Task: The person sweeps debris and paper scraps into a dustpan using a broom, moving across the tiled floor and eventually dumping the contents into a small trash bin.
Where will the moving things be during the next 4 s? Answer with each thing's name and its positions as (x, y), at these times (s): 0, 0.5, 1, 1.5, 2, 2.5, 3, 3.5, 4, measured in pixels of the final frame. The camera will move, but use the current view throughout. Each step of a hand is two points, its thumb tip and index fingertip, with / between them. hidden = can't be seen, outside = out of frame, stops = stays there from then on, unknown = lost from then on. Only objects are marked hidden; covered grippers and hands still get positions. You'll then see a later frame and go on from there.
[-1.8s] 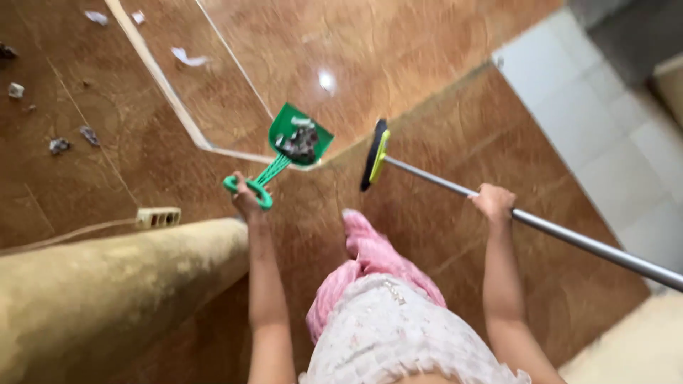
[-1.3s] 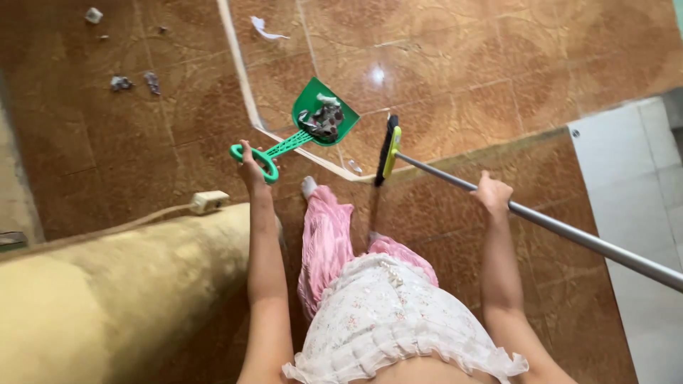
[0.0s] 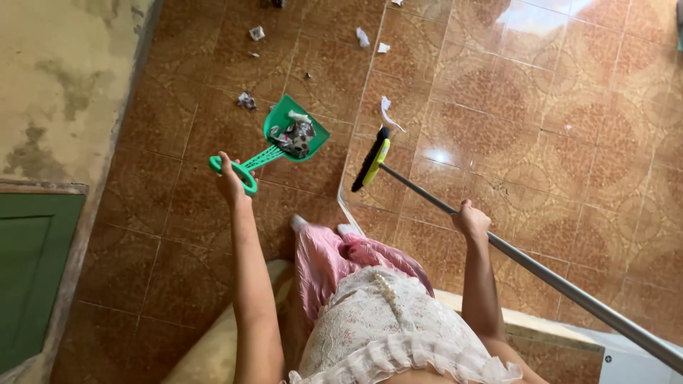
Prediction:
green long-handled dustpan: (284, 142) (238, 110) (199, 64) (202, 42) (201, 47) stops
broom with gray pole and lime head: (475, 226) (406, 177) (353, 126) (317, 70) (275, 77) (248, 64) outside outside (118, 94)
pile of crumpled paper scraps: (295, 134) (251, 108) (215, 70) (217, 54) (213, 63) stops
left hand: (221, 153)/(237, 162) (129, 96)/(157, 110) outside/(112, 19) outside outside outside outside outside outside/(7, 40)
right hand: (449, 212)/(465, 204) (386, 164)/(403, 159) (339, 110)/(348, 114) (302, 58)/(311, 65) (251, 68)/(261, 71) (233, 61)/(241, 59) (140, 13)/(158, 9) (133, 21)/(135, 31) (166, 107)/(171, 122)

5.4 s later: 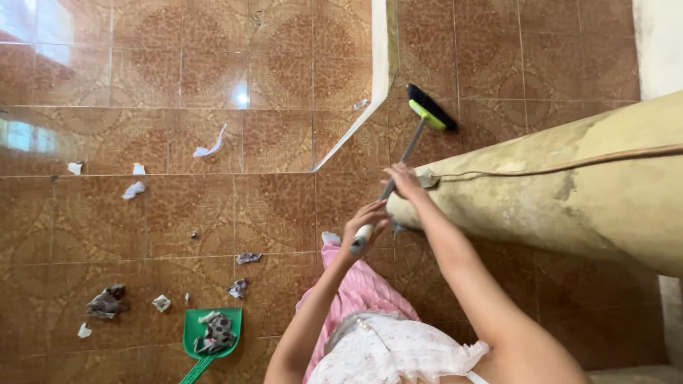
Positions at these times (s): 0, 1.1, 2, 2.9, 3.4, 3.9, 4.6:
broom with gray pole and lime head: (395, 179) outside outside outside outside outside outside
left hand: (386, 223)/(386, 215) outside outside outside outside outside outside
right hand: (378, 180)/(381, 167) outside (446, 368)/(454, 377) outside outside outside outside

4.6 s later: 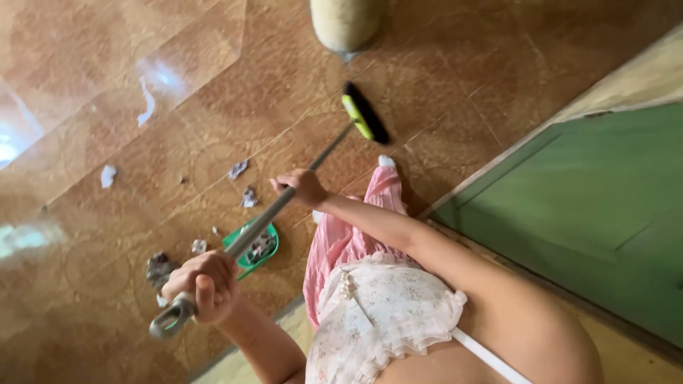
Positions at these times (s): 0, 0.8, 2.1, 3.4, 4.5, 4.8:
broom with gray pole and lime head: (290, 192) (253, 210) (160, 176) (158, 258) (213, 261) (306, 185)
left hand: (204, 279)/(215, 291) (163, 296)/(187, 305) (36, 284)/(93, 269) outside/(115, 364) outside (261, 239)/(267, 237)
right hand: (270, 182)/(282, 189) (256, 197)/(266, 198) (186, 183)/(196, 178) (191, 241)/(189, 238) (221, 261)/(233, 257) (308, 178)/(317, 177)

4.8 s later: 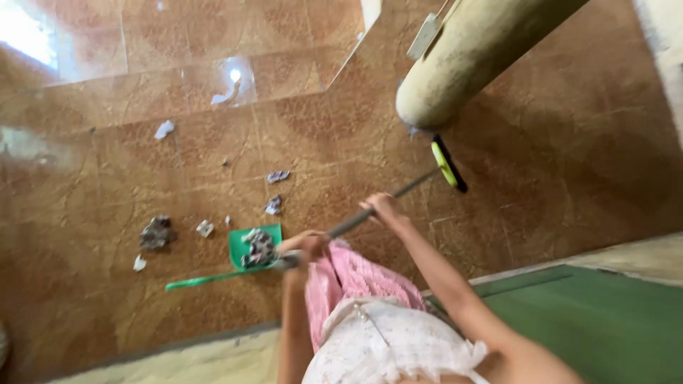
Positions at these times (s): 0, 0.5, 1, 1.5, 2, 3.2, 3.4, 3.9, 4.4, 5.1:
green long-handled dustpan: (250, 256) (250, 256) (250, 256) (250, 256) (250, 256) (250, 256) (250, 256) (230, 259) (228, 258) (226, 223)
broom with gray pole and lime head: (368, 212) (286, 223) (308, 234) (329, 267) (215, 266) (205, 205) (247, 157) (367, 130) (304, 209) (399, 164)
pile of crumpled paper scraps: (258, 247) (258, 247) (258, 247) (258, 247) (258, 247) (258, 247) (258, 247) (250, 254) (254, 252) (252, 225)
crumpled gray-purple paper scrap: (273, 205) (273, 205) (273, 205) (273, 205) (273, 205) (273, 205) (273, 205) (273, 205) (269, 210) (262, 217)
left hand: (323, 237)/(326, 238) (198, 249)/(213, 253) (204, 255)/(224, 241) (268, 270)/(277, 263) (11, 371)/(56, 368) (108, 221)/(128, 222) (183, 195)/(159, 187) (188, 262)/(163, 296) (195, 252)/(196, 258) (190, 216)/(184, 220)
right hand: (362, 209)/(370, 211) (277, 221)/(282, 223) (311, 233)/(317, 234) (322, 257)/(328, 268) (226, 258)/(234, 257) (228, 227)/(223, 217) (253, 180)/(250, 171) (348, 138)/(352, 136) (283, 220)/(285, 216) (382, 158)/(385, 163)

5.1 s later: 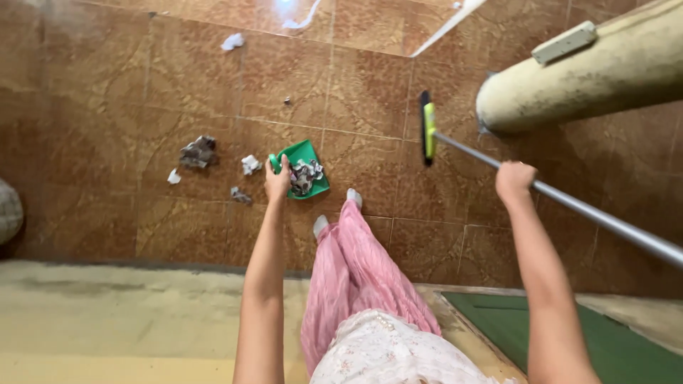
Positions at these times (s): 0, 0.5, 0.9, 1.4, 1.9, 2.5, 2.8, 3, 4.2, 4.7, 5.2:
green long-handled dustpan: (299, 172) (326, 148) (313, 154) (283, 165) (266, 173) (208, 139) (183, 103) (174, 90) (38, 133) (46, 122) (47, 113)
broom with gray pole and lime head: (523, 179) (450, 155) (457, 137) (447, 91) (367, 160) (409, 193) (383, 211) (361, 240) (160, 267) (133, 264) (116, 299)
pile of crumpled paper scraps: (305, 175) (335, 149) (316, 157) (286, 163) (261, 176) (208, 141) (183, 104) (172, 92) (26, 137) (33, 124) (31, 115)
large dark crumpled paper wad: (198, 151) (198, 151) (198, 151) (198, 151) (198, 151) (198, 151) (198, 151) (198, 151) (198, 151) (108, 139) outside
small whitish crumpled paper: (251, 164) (251, 164) (251, 164) (251, 164) (251, 164) (251, 164) (251, 164) (251, 164) (251, 164) (87, 103) (138, 172)
small white paper scrap: (174, 176) (174, 176) (174, 176) (174, 176) (174, 176) (174, 176) (174, 176) (174, 176) (174, 176) (150, 181) (144, 177)
crumpled gray-purple paper scrap: (317, 171) (338, 154) hidden hidden hidden hidden hidden hidden hidden hidden hidden
left hand: (285, 159)/(271, 159) (317, 118)/(299, 123) (304, 127)/(289, 132) (249, 171)/(252, 178) (234, 144)/(223, 153) (171, 118)/(168, 122) (137, 65)/(140, 71) (109, 53)/(116, 59) (1, 89)/(20, 92) (22, 89)/(31, 82) (14, 86)/(26, 77)
right hand: (506, 167)/(505, 172) (428, 153)/(430, 148) (430, 143)/(434, 142) (425, 93)/(428, 93) (343, 166)/(347, 167) (387, 181)/(391, 185) (369, 190)/(373, 198) (349, 197)/(372, 217) (150, 244)/(153, 248) (124, 244)/(127, 249) (118, 279)/(120, 280)

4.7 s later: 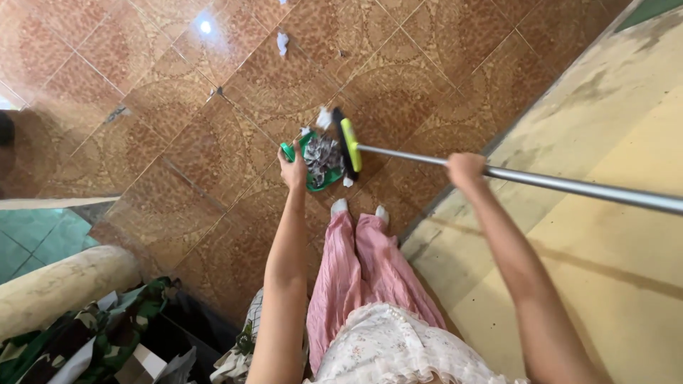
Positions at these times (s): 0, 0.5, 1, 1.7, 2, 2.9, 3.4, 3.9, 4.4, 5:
green long-handled dustpan: (313, 162) (308, 155) (301, 178) (323, 186) (322, 191) (299, 184) (286, 181) (266, 170) (266, 171) (271, 136)
broom with gray pole and lime head: (475, 169) (493, 196) (535, 175) (465, 194) (433, 208) (418, 209) (460, 171) (401, 201) (458, 161) (447, 83)
pile of crumpled paper scraps: (317, 163) (311, 159) (305, 183) (331, 190) (326, 196) (302, 188) (289, 183) (269, 172) (269, 165) (274, 130)
large dark crumpled paper wad: (329, 155) (335, 155) (335, 155) (335, 155) (318, 175) (307, 159) (281, 158) (262, 147) (259, 146) (264, 107)
small whitish crumpled paper: (324, 118) (405, 120) (405, 120) (381, 160) (369, 166) (332, 185) (315, 170) (309, 167) (278, 168) (286, 129)
small white paper scrap: (348, 181) (345, 180) (345, 180) (345, 180) (345, 180) (345, 180) (345, 180) (335, 177) (309, 173) (315, 141)
left hand: (297, 142)/(282, 146) (292, 145)/(276, 145) (291, 169)/(275, 168) (322, 177)/(304, 177) (316, 176)/(298, 176) (308, 164)/(291, 166) (266, 164)/(257, 166) (248, 151)/(238, 157) (245, 151)/(235, 155) (247, 116)/(238, 124)
right hand: (451, 168)/(454, 170) (476, 187)/(475, 189) (518, 173)/(520, 171) (440, 188)/(441, 191) (407, 200)/(409, 203) (398, 199)/(398, 202) (435, 167)/(439, 170) (379, 189)/(379, 191) (427, 155)/(439, 158) (419, 78)/(423, 80)

